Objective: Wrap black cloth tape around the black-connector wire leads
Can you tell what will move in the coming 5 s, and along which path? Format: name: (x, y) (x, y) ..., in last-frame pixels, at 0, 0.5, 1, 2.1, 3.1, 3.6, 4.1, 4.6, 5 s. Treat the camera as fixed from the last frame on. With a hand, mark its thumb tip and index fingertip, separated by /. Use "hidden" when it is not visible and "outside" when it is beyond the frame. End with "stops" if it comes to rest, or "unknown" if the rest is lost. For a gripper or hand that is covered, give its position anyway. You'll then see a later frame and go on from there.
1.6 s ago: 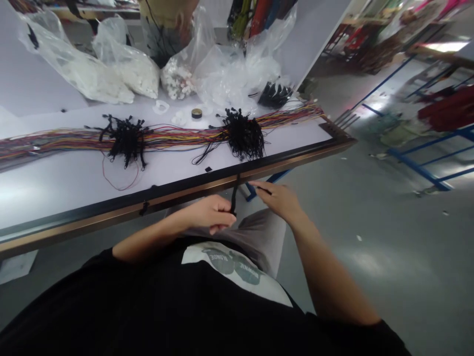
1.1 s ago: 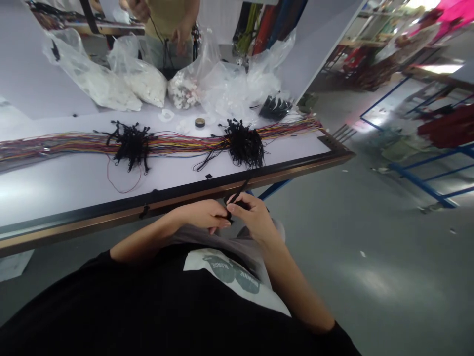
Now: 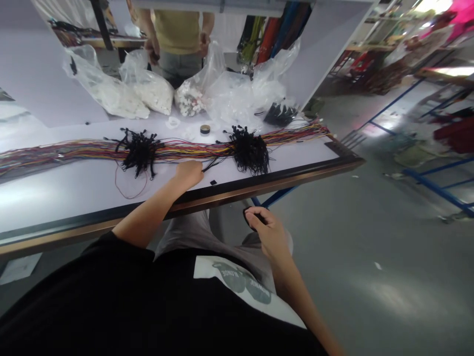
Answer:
black cloth tape roll: (253, 218) (243, 214) (235, 185) (243, 147) (251, 192) (243, 195) (252, 203) stops
black-connector wire lead: (210, 164) (194, 163) (183, 154) (187, 154) (223, 181) (225, 187) (239, 191) (241, 193) (243, 195)
looped thin black wire lead: (211, 166) (211, 166) (192, 161) (174, 169) stops
left hand: (201, 172)/(200, 174) (178, 159)/(177, 161) (153, 154)/(154, 154) (154, 157)/(158, 159) (235, 182)/(235, 185) (234, 193)/(233, 196) (233, 185)/(237, 187) (238, 195)/(240, 194) (242, 196)/(241, 197)
right hand: (245, 211)/(244, 213) (236, 209)/(234, 211) (225, 181)/(221, 181) (232, 139)/(232, 149) (243, 201)/(250, 170) (238, 203)/(239, 175) (252, 193)/(245, 192) (242, 193)/(235, 198) (240, 196)/(238, 208)

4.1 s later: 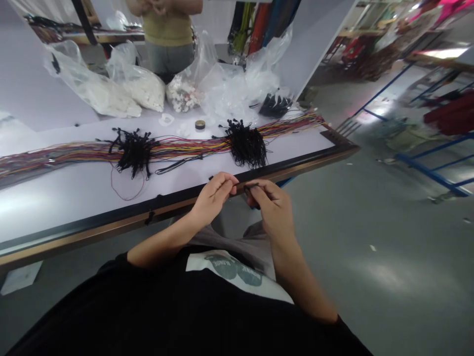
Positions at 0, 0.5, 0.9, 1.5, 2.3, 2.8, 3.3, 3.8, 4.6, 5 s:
black cloth tape roll: (252, 197) (249, 196) (251, 194) (252, 195) (252, 196) (249, 195) (245, 181) (248, 202) (229, 183) (242, 206)
black-connector wire lead: (238, 186) (241, 187) (243, 190) (243, 191) (243, 192) (241, 190) (231, 208) (246, 193) (241, 196) (245, 197)
left hand: (232, 180)/(236, 181) (237, 190)/(239, 188) (241, 191)/(240, 192) (236, 190)/(243, 188) (241, 196)/(242, 190) (240, 191)/(241, 190) (249, 201)/(236, 200) (242, 198)/(240, 196) (241, 187)/(236, 191) (239, 211)/(237, 202)
right hand: (251, 186)/(244, 186) (241, 188)/(234, 193) (239, 190)/(238, 202) (246, 193)/(238, 198) (241, 192)/(236, 203) (242, 192)/(236, 193) (248, 194)/(237, 181) (247, 189)/(245, 190) (242, 191)/(242, 196) (244, 192)/(246, 198)

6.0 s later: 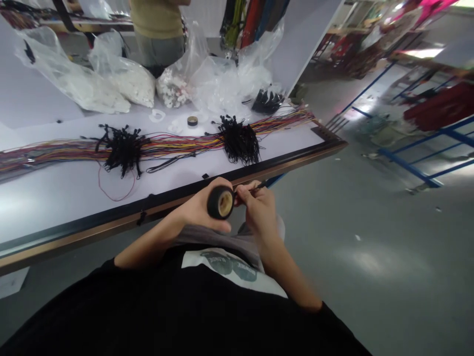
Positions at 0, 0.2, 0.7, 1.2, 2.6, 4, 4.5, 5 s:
black cloth tape roll: (221, 202) (228, 201) (226, 179) (229, 213) (228, 183) (229, 179) (218, 183) (225, 200)
black-connector wire lead: (241, 192) (240, 194) (243, 192) (249, 192) (252, 193) (264, 191) (258, 187) (263, 192)
left hand: (230, 224)/(233, 195) (234, 202)/(228, 196) (231, 190)/(222, 172) (235, 228)/(233, 200) (229, 194)/(230, 196) (228, 195)/(229, 197) (230, 189)/(229, 188) (233, 199)/(227, 196)

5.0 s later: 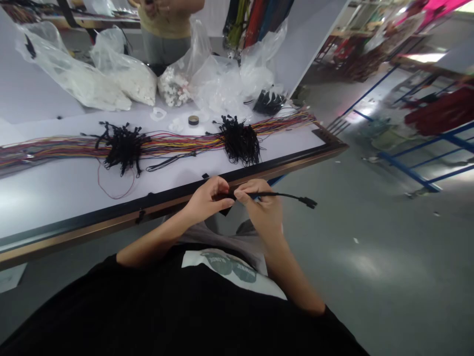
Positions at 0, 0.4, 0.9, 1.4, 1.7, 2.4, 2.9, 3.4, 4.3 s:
black cloth tape roll: (224, 201) (227, 184) (230, 187) (224, 183) (219, 185) (228, 196) (238, 195) (232, 194) (231, 193)
black-connector wire lead: (263, 194) (262, 195) (263, 198) (258, 198) (262, 197) (263, 191) (234, 183) (229, 177) (213, 171)
left hand: (232, 200)/(227, 197) (224, 193)/(228, 196) (222, 196)/(224, 194) (227, 193)/(226, 192) (231, 188)/(228, 188) (229, 200)/(228, 200) (231, 193)/(225, 196) (231, 193)/(224, 192) (226, 195)/(222, 197)
right hand: (238, 189)/(242, 196) (232, 190)/(233, 194) (233, 191)/(235, 195) (232, 192)/(232, 197) (233, 193)/(235, 198) (234, 190)/(239, 198) (228, 198)/(226, 191) (231, 196)/(224, 185) (226, 195)/(220, 179)

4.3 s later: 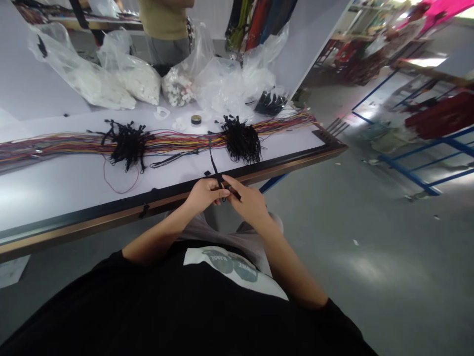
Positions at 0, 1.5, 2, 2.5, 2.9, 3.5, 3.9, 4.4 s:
black cloth tape roll: (233, 190) (247, 195) (249, 195) (245, 196) (244, 208) (238, 203) (209, 165) (214, 154)
black-connector wire lead: (216, 168) (227, 191) (236, 193) (131, 144) hidden hidden hidden hidden
black-connector wire lead: (176, 156) (176, 156) (176, 156) (176, 156) (178, 153) (184, 141) (176, 125) (193, 133)
looped thin black wire lead: (167, 160) (167, 160) (167, 160) (167, 160) (171, 159) (176, 157) (184, 159) (189, 163)
left hand: (228, 192)/(223, 194) (226, 210)/(231, 188) (228, 205)/(222, 212) (135, 155)/(133, 161) (174, 155)/(173, 155) (178, 149)/(175, 151) (181, 136)/(181, 138) (190, 127)/(198, 142)
right hand: (228, 192)/(222, 177) (246, 203)/(237, 197) (236, 189)/(239, 199) (245, 182)/(244, 186) (242, 194)/(242, 201) (235, 191)/(234, 198) (198, 160)/(200, 166) (201, 149)/(201, 149)

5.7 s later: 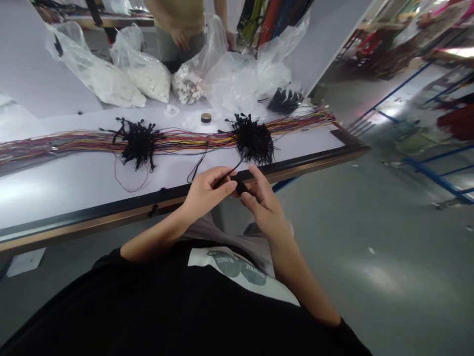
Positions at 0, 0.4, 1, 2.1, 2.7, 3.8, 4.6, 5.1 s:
black cloth tape roll: (241, 187) (240, 186) (247, 193) (236, 176) (246, 181) (241, 182) (241, 203) (233, 180)
black-connector wire lead: (226, 177) (228, 182) (240, 186) (235, 197) (244, 191) (247, 192) (254, 196) (255, 197)
left hand: (237, 181)/(237, 176) (230, 183)/(229, 191) (233, 187)/(240, 186) (247, 197)/(241, 192) (240, 193)/(242, 195) (240, 192)/(243, 196) (244, 212)/(241, 198) (248, 191)/(240, 185)
right hand: (240, 192)/(245, 165) (235, 196)/(235, 175) (248, 195)/(253, 183) (246, 200)/(243, 192) (249, 188)/(249, 188) (246, 193)/(247, 193) (251, 193)/(253, 199) (246, 193)/(247, 200)

